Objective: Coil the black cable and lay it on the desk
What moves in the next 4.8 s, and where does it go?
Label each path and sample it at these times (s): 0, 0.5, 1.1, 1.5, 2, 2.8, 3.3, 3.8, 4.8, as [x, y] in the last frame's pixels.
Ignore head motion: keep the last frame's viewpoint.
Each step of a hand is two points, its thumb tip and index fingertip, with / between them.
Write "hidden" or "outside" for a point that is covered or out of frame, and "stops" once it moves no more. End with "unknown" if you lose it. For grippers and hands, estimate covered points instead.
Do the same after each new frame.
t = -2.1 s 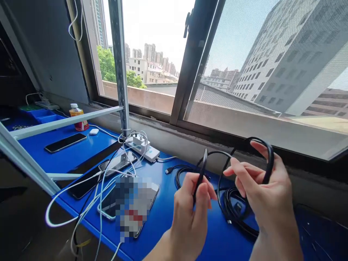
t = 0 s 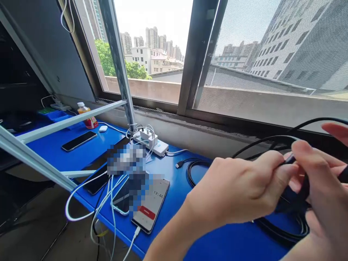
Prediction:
black cable: [285, 156] [261, 153] [310, 168] [282, 163] [238, 150] [224, 154] [235, 157] [237, 166] [233, 155]
left hand: [283, 169]/[280, 188] [152, 128]/[167, 132] [266, 146]/[247, 120] [284, 187]/[274, 197] [217, 114]/[239, 114] [222, 117]/[232, 121] [226, 120]/[234, 152] [235, 129]/[231, 166] [211, 124]/[201, 149]
right hand: [284, 139]/[312, 129] [289, 147]/[296, 138] [331, 149]/[345, 135] [314, 148]/[307, 132] [307, 142]/[301, 135] [234, 149]/[224, 135] [284, 131]/[271, 140] [235, 156]/[235, 142] [238, 159]/[245, 134]

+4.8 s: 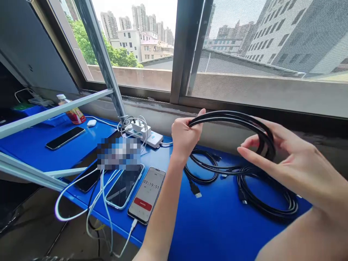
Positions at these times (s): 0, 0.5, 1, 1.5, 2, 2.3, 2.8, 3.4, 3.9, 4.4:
black cable: [228, 141] [243, 153] [262, 143] [236, 124] [235, 128] [230, 131] [227, 132] [212, 126] [221, 139] [210, 149]
left hand: [206, 110]/[195, 137] [214, 123]/[208, 140] [244, 140]/[239, 150] [212, 108]/[214, 114] [202, 101]/[207, 126] [211, 103]/[191, 131] [225, 110]/[192, 136] [199, 105]/[179, 132] [201, 106]/[184, 131] [197, 112]/[187, 134]
right hand: [234, 146]/[241, 119] [251, 138]/[250, 116] [274, 131]/[304, 104] [256, 112]/[278, 88] [258, 114]/[258, 107] [254, 113]/[250, 112] [245, 112]/[237, 111] [235, 115]/[239, 130] [241, 119]/[228, 151] [230, 124]/[228, 117]

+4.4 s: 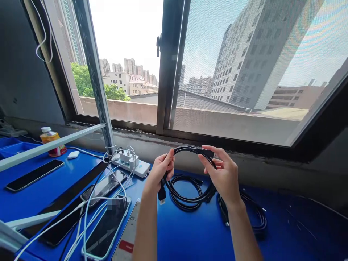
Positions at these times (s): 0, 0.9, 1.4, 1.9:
black cable: [189, 174] [188, 190] stops
left hand: [177, 147]/[172, 163] [172, 182]/[175, 176] [172, 181]/[172, 173] [179, 180]/[184, 177]
right hand: [199, 154]/[199, 149] [197, 184]/[196, 176] [198, 184]/[198, 175] [202, 183]/[199, 181]

